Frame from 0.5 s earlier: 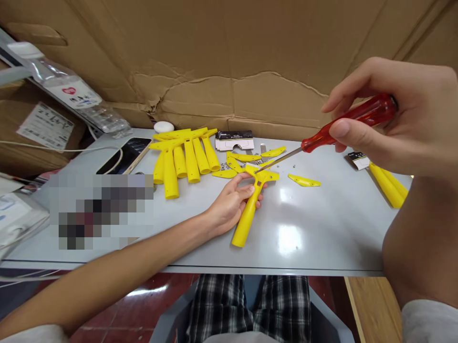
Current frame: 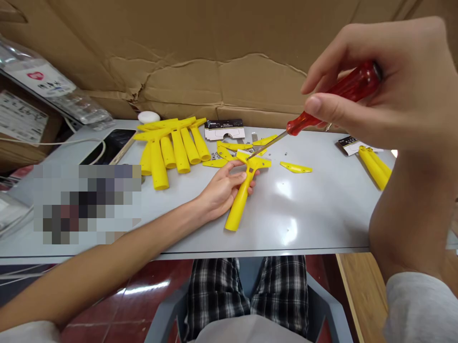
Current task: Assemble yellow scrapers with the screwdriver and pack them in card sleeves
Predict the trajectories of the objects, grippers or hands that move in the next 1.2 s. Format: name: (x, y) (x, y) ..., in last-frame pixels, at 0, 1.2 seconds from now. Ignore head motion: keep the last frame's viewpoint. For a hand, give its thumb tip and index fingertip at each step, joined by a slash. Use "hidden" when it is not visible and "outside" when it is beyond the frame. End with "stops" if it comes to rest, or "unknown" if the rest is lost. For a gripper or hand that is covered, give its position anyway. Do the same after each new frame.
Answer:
right hand: (304, 96)/(307, 94) (308, 101)/(309, 85)

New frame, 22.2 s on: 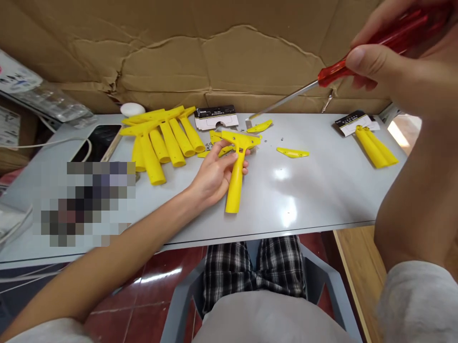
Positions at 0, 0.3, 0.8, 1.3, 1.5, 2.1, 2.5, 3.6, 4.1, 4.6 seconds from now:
red-handled screwdriver: hidden (328, 107) (310, 125) (305, 132) (303, 132) (302, 133) (302, 134) (301, 135) stops
yellow scraper: (237, 169) (239, 170) (241, 170) (257, 175) (270, 178) (285, 177) (279, 177) (259, 181) stops
left hand: (242, 157)/(233, 144) (243, 155)/(242, 146) (246, 153)/(242, 153) (251, 158)/(242, 146) (249, 158)/(240, 146) (289, 226)/(301, 217) (284, 217)/(290, 216) (251, 219)/(272, 214) (237, 204)/(247, 187) (244, 201)/(237, 178)

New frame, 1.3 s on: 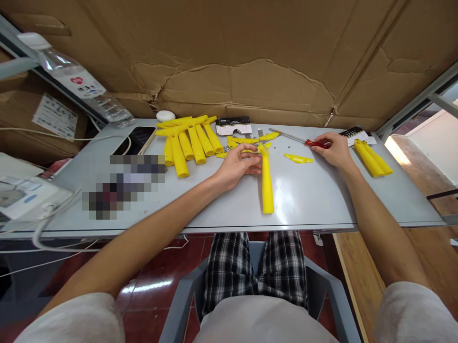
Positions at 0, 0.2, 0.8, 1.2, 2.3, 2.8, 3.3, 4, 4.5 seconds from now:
yellow scraper: (266, 175) (277, 178) (291, 178) (286, 177) (268, 180) stops
left hand: (263, 159)/(255, 150) (260, 160)/(253, 150) (293, 221)/(304, 213) (290, 210)/(295, 210) (259, 212)/(278, 209) (248, 198)/(257, 185) (253, 198)/(248, 178) (253, 192)/(248, 172) (252, 193)/(247, 178)
right hand: (310, 146)/(314, 143) (309, 147)/(312, 144) (308, 147)/(309, 145) (307, 148)/(308, 145) (308, 149)/(308, 143) (282, 189)/(281, 171) (282, 192)/(281, 173) (281, 191)/(281, 174) (281, 195)/(279, 178)

